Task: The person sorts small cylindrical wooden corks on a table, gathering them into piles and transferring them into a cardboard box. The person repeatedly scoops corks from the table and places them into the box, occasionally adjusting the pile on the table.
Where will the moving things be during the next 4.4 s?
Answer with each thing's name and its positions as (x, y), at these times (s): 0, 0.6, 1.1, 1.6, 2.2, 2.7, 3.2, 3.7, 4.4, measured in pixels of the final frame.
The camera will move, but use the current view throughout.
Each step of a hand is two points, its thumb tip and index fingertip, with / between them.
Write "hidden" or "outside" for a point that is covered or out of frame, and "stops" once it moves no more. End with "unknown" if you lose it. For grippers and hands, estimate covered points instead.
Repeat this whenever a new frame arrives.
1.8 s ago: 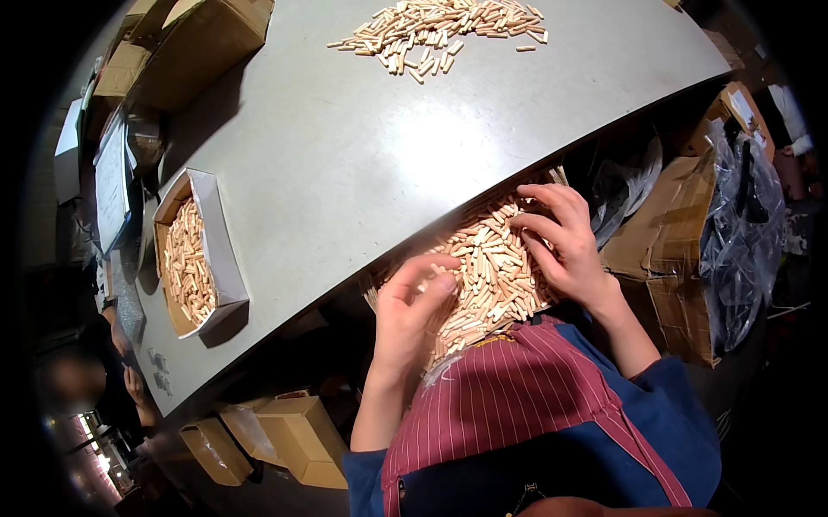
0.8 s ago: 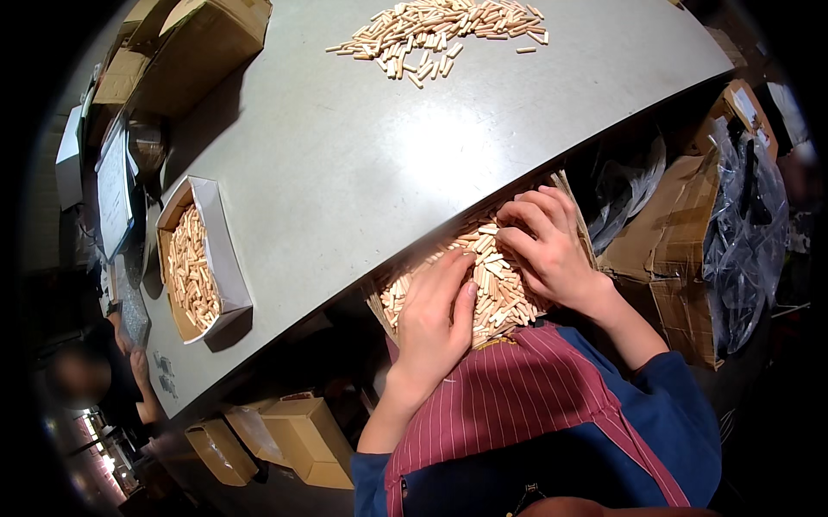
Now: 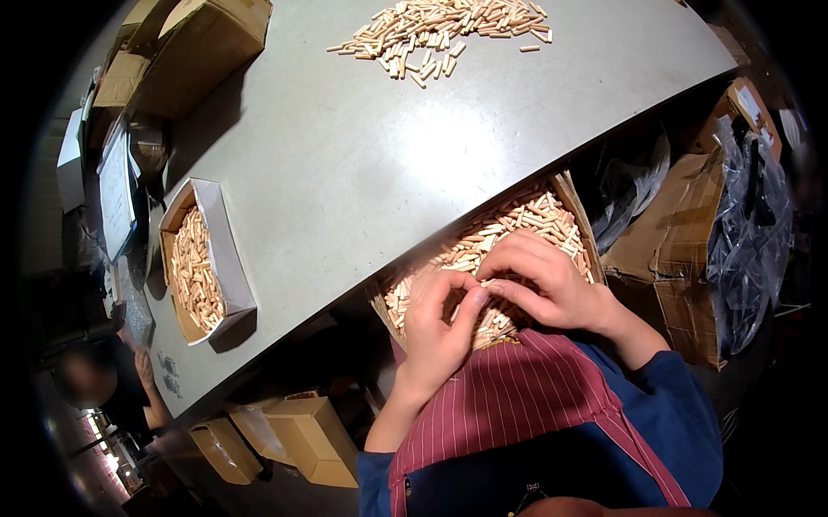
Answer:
left hand: (480, 291)/(472, 288) (464, 286)/(463, 289) (469, 286)/(473, 294) (484, 302)/(485, 309) (471, 301)/(481, 311) (472, 303)/(480, 311) (479, 307)/(478, 317) (384, 279)/(408, 290) (340, 193)/(264, 182)
right hand: (497, 287)/(485, 275) (487, 289)/(479, 270) (492, 281)/(487, 270) (498, 285)/(495, 281) (498, 293)/(486, 286) (498, 295)/(487, 285) (497, 297)/(489, 287) (519, 242)/(509, 236) (466, 90)/(453, 24)

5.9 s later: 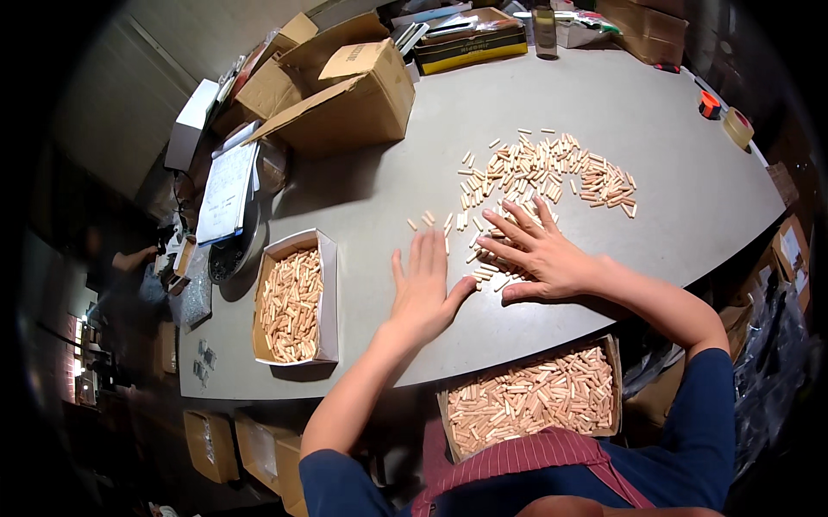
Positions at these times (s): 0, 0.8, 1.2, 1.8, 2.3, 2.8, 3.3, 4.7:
pile of small wooden corks: (537, 191) (535, 195) (521, 198) (525, 195) (525, 195) (525, 195) (530, 198) (531, 199)
left hand: (467, 279)/(437, 235) (470, 205)/(464, 193) (474, 198)/(465, 184) (297, 247)/(294, 245) (350, 275)/(333, 246) (459, 191)/(445, 169) (480, 209)/(487, 183) (473, 221)/(465, 218)
right hand: (506, 296)/(484, 239) (540, 198)/(538, 175) (555, 186)/(550, 152) (555, 185)/(545, 167) (558, 183)/(553, 158) (566, 166)/(572, 142) (552, 179)/(544, 172) (541, 194)/(538, 175)

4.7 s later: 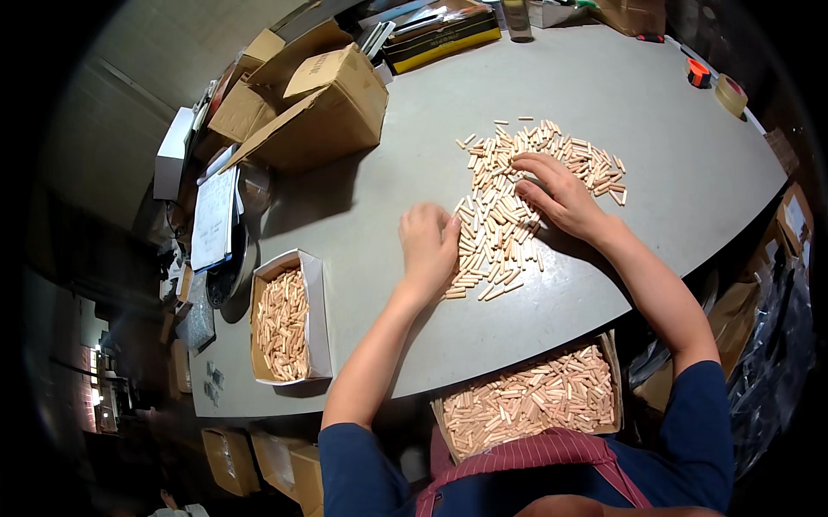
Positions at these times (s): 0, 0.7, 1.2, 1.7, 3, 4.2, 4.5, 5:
pile of small wooden corks: (512, 194) (511, 194) (511, 194) (511, 194) (512, 192) (531, 173) (515, 178) (514, 188)
small wooden cork: hidden hidden (451, 216) (269, 320) hidden hidden hidden hidden
small wooden cork: hidden hidden hidden hidden hidden hidden (505, 230) (493, 245)
left hand: (454, 223)/(446, 220) (456, 214)/(459, 209) (447, 217)/(446, 211) (274, 317)/(268, 317) (456, 239)/(439, 204) (493, 223)/(491, 217) (492, 238)/(488, 230) (485, 255)/(485, 249)
right hand: (521, 188)/(517, 168) (524, 189)/(521, 179) (531, 183)/(524, 168) (537, 179)/(527, 160) (515, 198)/(507, 167) (511, 220)/(516, 214) (512, 230)/(517, 226) (504, 243)/(501, 237)

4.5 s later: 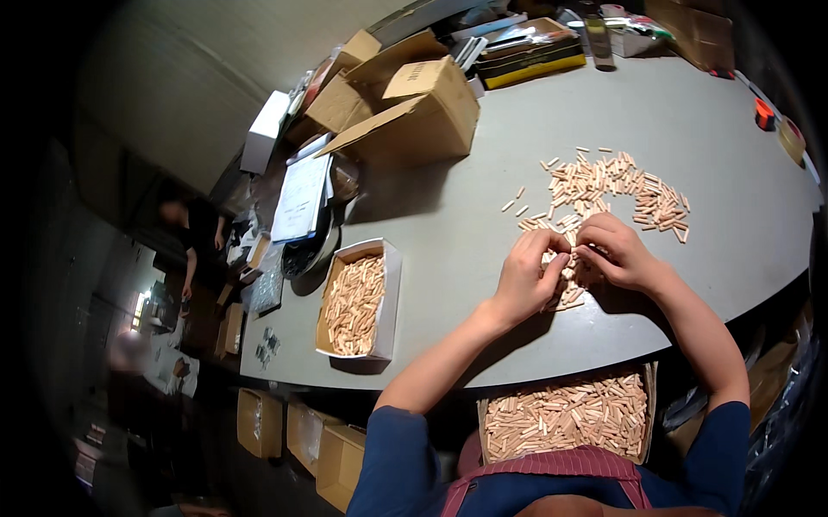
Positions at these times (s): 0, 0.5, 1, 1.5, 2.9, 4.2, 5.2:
pile of small wooden corks: (589, 204) (587, 213) (587, 213) (587, 213) (584, 231) (591, 229) (588, 238)
small wooden cork: (574, 251) (562, 263) hidden hidden hidden hidden hidden
left hand: (562, 256)/(560, 248) (554, 271)/(555, 266) (507, 220)/(509, 221) (527, 210)/(530, 211) (541, 315)/(503, 264) (555, 320)/(559, 312) (441, 319)/(436, 288)
right hand: (581, 252)/(585, 249) (572, 262)/(570, 256) (591, 242)/(582, 233) (611, 203)/(604, 198) (595, 223)/(582, 208) (604, 217)/(594, 208) (607, 217)/(594, 208)

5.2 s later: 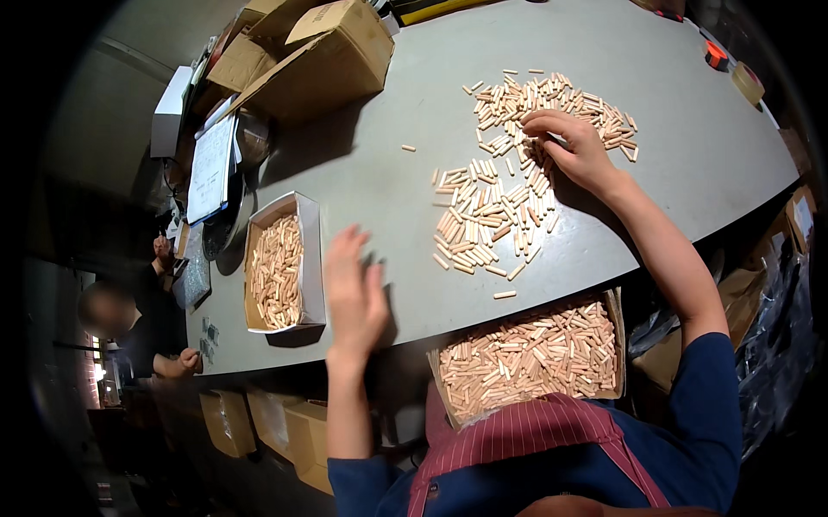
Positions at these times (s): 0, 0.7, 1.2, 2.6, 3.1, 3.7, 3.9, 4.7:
pile of small wooden corks: (523, 162) (520, 163) (519, 156) (523, 139) (524, 149) (528, 160) stops
left hand: (368, 270)/(356, 236) (483, 345)/(467, 271) (501, 300)/(482, 234) (470, 192)/(475, 159) (496, 251)/(478, 199) (426, 287)/(452, 244) (415, 288)/(408, 249) (460, 293)/(457, 287)
right hand: (544, 138)/(528, 129) (546, 136)/(529, 126) (548, 128)/(531, 115) (544, 121)/(531, 110) (549, 117)/(538, 99) (603, 226)/(595, 192) (585, 242)/(566, 206) (575, 280)/(555, 266)

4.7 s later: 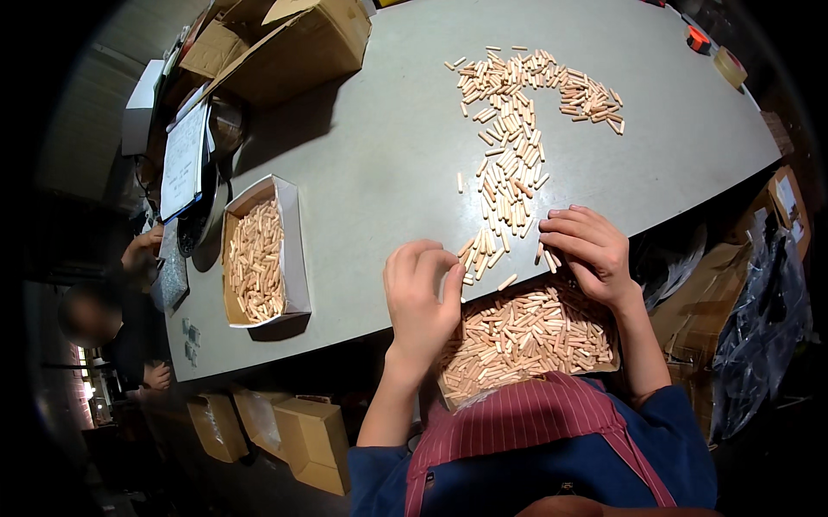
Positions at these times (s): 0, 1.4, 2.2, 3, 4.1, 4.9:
left hand: (452, 269)/(449, 263) (430, 255)/(431, 244) (475, 241)/(470, 237) (419, 215)/(407, 181) (471, 247)/(463, 205) (513, 228)/(484, 173)
right hand: (569, 252)/(548, 237) (506, 274)/(490, 253) (540, 264)/(523, 248) (572, 225)/(560, 201) (557, 260)/(553, 236) (545, 199)/(547, 193)

